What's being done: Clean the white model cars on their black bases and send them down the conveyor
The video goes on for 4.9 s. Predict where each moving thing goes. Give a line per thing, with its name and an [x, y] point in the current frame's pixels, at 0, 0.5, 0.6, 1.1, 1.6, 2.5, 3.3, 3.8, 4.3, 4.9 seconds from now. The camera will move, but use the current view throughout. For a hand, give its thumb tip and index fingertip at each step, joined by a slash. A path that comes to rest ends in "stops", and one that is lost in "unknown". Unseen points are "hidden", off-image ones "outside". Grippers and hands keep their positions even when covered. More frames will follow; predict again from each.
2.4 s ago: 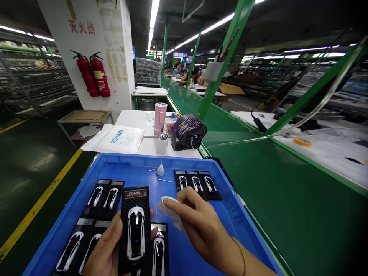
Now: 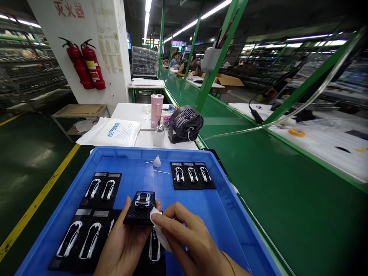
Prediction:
white model car on black base: [141, 205] [141, 206] [140, 207] [141, 205] [157, 206] [155, 208] [145, 205] [140, 203] [129, 205] [120, 199]
white cleaning cloth: [159, 225] [161, 207] [159, 210] [172, 207] [196, 226] [177, 222] [179, 219] [183, 209] [187, 234] [187, 234]
small white squeeze bottle: [157, 162] [157, 162] [157, 162] [157, 162] [157, 162] [157, 162] [157, 162] [157, 162] [157, 162] [165, 174]
left hand: [133, 202]/[150, 200] [133, 203]/[141, 195] [135, 204]/[142, 197] [134, 202]/[137, 197] [150, 200]/[157, 197] [148, 205]/[154, 196] [130, 203]/[146, 196] [127, 201]/[146, 197] [117, 201]/[131, 195] [106, 198]/[120, 191]
right hand: [167, 231]/[152, 217] [174, 216]/[156, 207] [170, 217]/[151, 210] [184, 216]/[167, 204] [210, 231]/[194, 215] [195, 235]/[174, 222] [192, 230]/[174, 213] [195, 219]/[179, 207] [166, 168]/[166, 164] [162, 178]/[158, 166]

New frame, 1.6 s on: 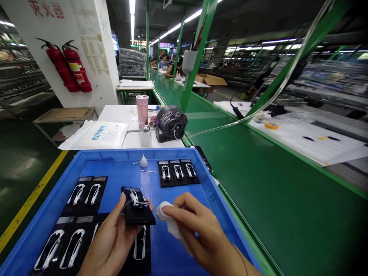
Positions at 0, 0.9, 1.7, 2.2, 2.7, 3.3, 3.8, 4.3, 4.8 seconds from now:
white model car on black base: [137, 203] [135, 206] [126, 203] [121, 202] [110, 206] [101, 201] [121, 207] [132, 209] [132, 208]
white cleaning cloth: [167, 216] [149, 214] [152, 212] [160, 204] [162, 226] stops
small white squeeze bottle: [144, 162] [144, 162] [144, 162] [144, 162] [144, 162] [145, 171] [170, 206] [180, 209] [179, 207]
left hand: [130, 198]/[138, 195] [126, 203]/[135, 194] [110, 203]/[128, 195] [107, 202]/[128, 196] [97, 203]/[114, 195] [86, 201]/[102, 193] [107, 204]/[126, 199] [119, 206]/[138, 201] [119, 206]/[135, 201]
right hand: [181, 220]/[165, 207] [166, 225]/[147, 215] [165, 221]/[147, 207] [172, 211]/[157, 202] [150, 166]/[151, 163] [140, 176]/[137, 164] [171, 205]/[163, 199] [181, 209]/[173, 204] [179, 206]/[173, 200]

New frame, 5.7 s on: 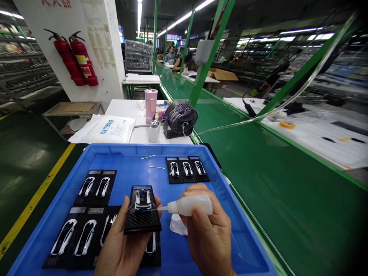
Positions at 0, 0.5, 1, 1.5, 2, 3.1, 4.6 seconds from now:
white model car on black base: [143, 205] [139, 204] [137, 203] [136, 203] [133, 200] [116, 207] [150, 208]
white cleaning cloth: [178, 225] [178, 225] [178, 225] [178, 225] [178, 225] [178, 225] [194, 201]
small white squeeze bottle: [191, 205] [191, 206] [190, 208] [187, 209] [193, 210] [150, 153] [151, 158]
left hand: [132, 200]/[146, 197] [128, 200]/[142, 196] [128, 201]/[143, 196] [125, 200]/[144, 196] [121, 197]/[137, 192] [100, 199]/[121, 189] [137, 201]/[156, 198]
right hand: [194, 205]/[185, 201] [195, 206]/[187, 199] [191, 208]/[184, 202] [189, 211]/[181, 202] [189, 211]/[188, 201] [151, 155]/[154, 151] [209, 194]/[207, 198]

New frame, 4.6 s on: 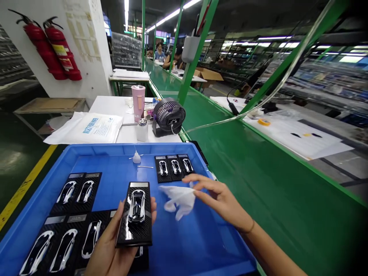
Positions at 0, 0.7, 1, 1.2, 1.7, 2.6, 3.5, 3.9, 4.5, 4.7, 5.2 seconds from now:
white model car on black base: [136, 209] [139, 207] [136, 208] [133, 207] [132, 206] [128, 206] [131, 213] [128, 213] [131, 212] [138, 211] [186, 209]
white cleaning cloth: [179, 199] [159, 209] [146, 210] [143, 211] [146, 208] [139, 216] [133, 208] [145, 213] [140, 222] [149, 223] [242, 246]
left hand: [121, 204]/[142, 199] [129, 204]/[137, 201] [128, 206]/[134, 199] [126, 205]/[132, 197] [124, 203]/[132, 198] [117, 208]/[136, 198] [126, 210]/[127, 196] [125, 209]/[128, 194] [122, 211]/[120, 196] [128, 209]/[123, 195] [178, 195]/[180, 196]
right hand: [195, 191]/[193, 195] [166, 212]/[152, 206] [160, 219]/[142, 209] [163, 217]/[143, 211] [163, 214]/[142, 208] [153, 226]/[134, 214] [151, 218]/[134, 204] [158, 221]/[144, 208] [156, 227]/[142, 216] [155, 231]/[142, 221] [216, 214]/[208, 202]

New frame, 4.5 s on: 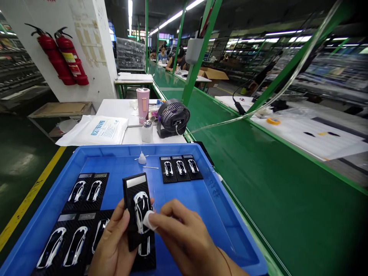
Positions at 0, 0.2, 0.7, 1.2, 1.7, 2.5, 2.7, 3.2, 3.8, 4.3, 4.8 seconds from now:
white model car on black base: [140, 211] [146, 210] [193, 211] [215, 208] [198, 188] stops
white model car on black base: [145, 248] [145, 248] [145, 248] [145, 248] [145, 248] [143, 238] [144, 220] [127, 232] [139, 224] [137, 220] [137, 220]
white cleaning cloth: [149, 220] [156, 222] [226, 234] [241, 225] [197, 221] [194, 214] [199, 216] [180, 232] [144, 221] [152, 223] [156, 240]
left hand: [130, 211]/[128, 197] [136, 209]/[130, 195] [184, 197]/[186, 198] [211, 217]/[212, 208] [145, 226]/[153, 204] [142, 218]/[141, 220] [138, 194]/[138, 200] [115, 190]/[116, 185] [126, 187]/[139, 186] [125, 186]/[142, 184] [127, 187]/[143, 185]
right hand: [163, 226]/[150, 215] [162, 230]/[149, 220] [224, 216]/[215, 203] [236, 209]/[230, 195] [195, 206]/[185, 196] [192, 198]/[183, 190] [196, 200]/[189, 191] [182, 221]/[171, 211] [158, 232]/[140, 222] [165, 228]/[148, 221] [164, 236]/[150, 222]

